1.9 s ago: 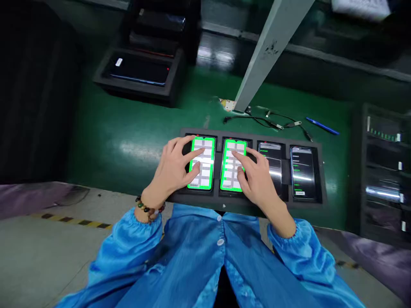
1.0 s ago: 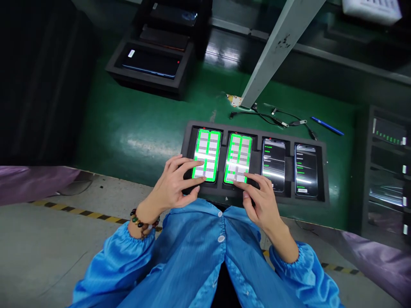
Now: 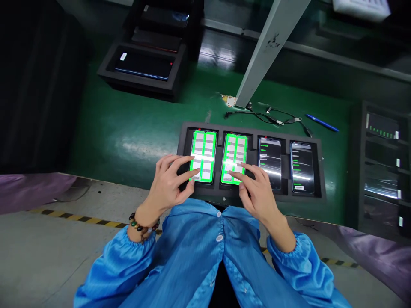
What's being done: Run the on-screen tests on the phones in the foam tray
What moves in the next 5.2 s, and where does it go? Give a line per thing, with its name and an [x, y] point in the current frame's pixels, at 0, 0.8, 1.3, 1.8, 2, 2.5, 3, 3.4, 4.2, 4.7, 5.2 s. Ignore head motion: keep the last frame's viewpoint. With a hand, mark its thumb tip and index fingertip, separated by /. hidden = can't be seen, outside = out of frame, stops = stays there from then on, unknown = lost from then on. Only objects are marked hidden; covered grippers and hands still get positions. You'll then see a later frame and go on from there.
left hand: [191, 179]/[201, 173] [192, 173]/[201, 163] [186, 168]/[195, 158] [205, 168]/[216, 158] [190, 163]/[198, 152] [210, 163]/[216, 152] [199, 153]/[201, 141] [208, 153]/[213, 140] [176, 145]/[181, 140] [210, 158]/[217, 152] [256, 157]/[261, 151]
right hand: [242, 184]/[229, 174] [241, 177]/[231, 164] [235, 173]/[226, 160] [252, 171]/[242, 161] [238, 167]/[230, 155] [253, 167]/[243, 156] [242, 156]/[232, 145] [275, 158]/[268, 144] [313, 181]/[306, 168] [305, 174]/[298, 160] [313, 187]/[301, 174]

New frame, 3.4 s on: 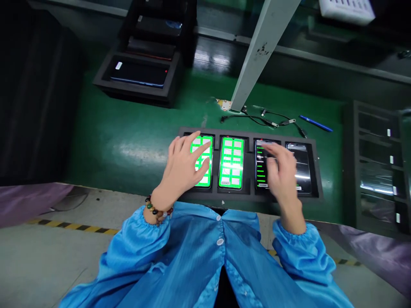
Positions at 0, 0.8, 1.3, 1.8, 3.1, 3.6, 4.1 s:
left hand: [205, 158]/[209, 144] [173, 150]/[177, 146] [207, 162]/[214, 156] [252, 160]/[258, 153] [250, 158]/[256, 152] [181, 160]/[189, 155] [176, 152]/[185, 144]
right hand: [270, 160]/[264, 147] [309, 182]/[302, 169] [301, 174]/[294, 161] [309, 187]/[298, 175] [300, 189]/[288, 177] [245, 181]/[232, 171] [232, 172]/[223, 159]

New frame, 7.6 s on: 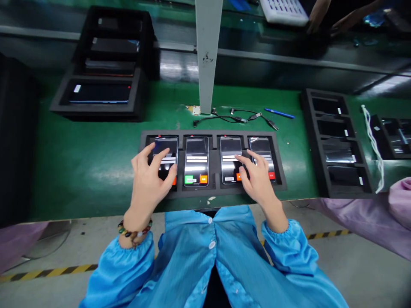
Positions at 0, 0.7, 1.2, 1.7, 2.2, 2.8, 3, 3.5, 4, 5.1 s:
blue-edged smartphone: [165, 161] [165, 161] [165, 161] [154, 161] [162, 163] stops
left hand: [175, 167]/[171, 151] [166, 161]/[153, 140] [167, 170]/[164, 152] [162, 157]/[142, 137] [176, 161]/[168, 141] [206, 161]/[207, 142] [201, 159]/[196, 140] [165, 164]/[150, 147] unknown
right hand: [244, 169]/[236, 158] [249, 160]/[265, 143] [248, 160]/[262, 144] [255, 159]/[268, 141] [252, 158]/[261, 145] [224, 162]/[228, 143] [231, 160]/[240, 142] [267, 184]/[265, 173] [205, 196]/[194, 184] [235, 185]/[225, 173]

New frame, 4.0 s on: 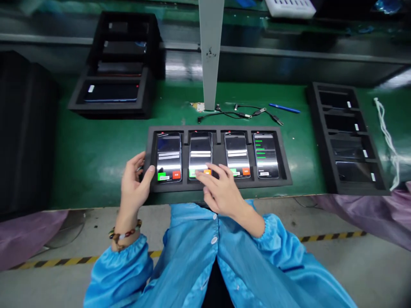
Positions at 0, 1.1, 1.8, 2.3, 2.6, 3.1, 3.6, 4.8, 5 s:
right hand: [209, 189]/[198, 177] [239, 178]/[228, 167] [248, 171]/[240, 160] [273, 157]/[274, 146] [271, 152]/[270, 145] [277, 153]/[272, 151] [242, 153]/[240, 146] [240, 150]/[239, 142] [274, 154]/[271, 142]

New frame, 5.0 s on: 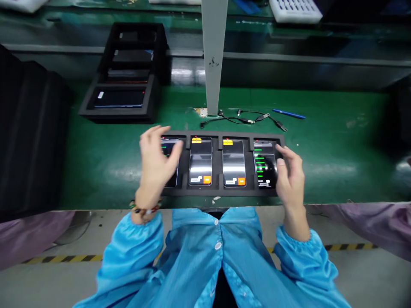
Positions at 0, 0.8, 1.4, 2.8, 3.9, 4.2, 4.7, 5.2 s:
left hand: [180, 146]/[172, 130] [159, 161]/[168, 151] [196, 162]/[203, 157] [146, 167]/[152, 155] [159, 156]/[158, 143] stops
right hand: [277, 162]/[274, 150] [278, 167]/[269, 157] [282, 171]/[272, 161] [219, 186]/[208, 177] [282, 167]/[279, 155] stops

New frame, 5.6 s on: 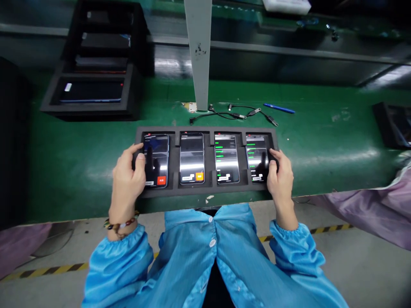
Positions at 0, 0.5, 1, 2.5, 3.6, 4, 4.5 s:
left hand: [141, 155]/[142, 144] [143, 156]/[146, 146] [143, 156]/[146, 147] [150, 160]/[153, 154] [216, 157]/[224, 151] [215, 152]/[222, 144] [154, 153]/[160, 142]
right hand: [274, 161]/[270, 151] [274, 165]/[266, 155] [274, 168]/[265, 158] [275, 170]/[263, 162] [277, 177]/[267, 165] [273, 177]/[263, 165] [248, 180]/[237, 168]

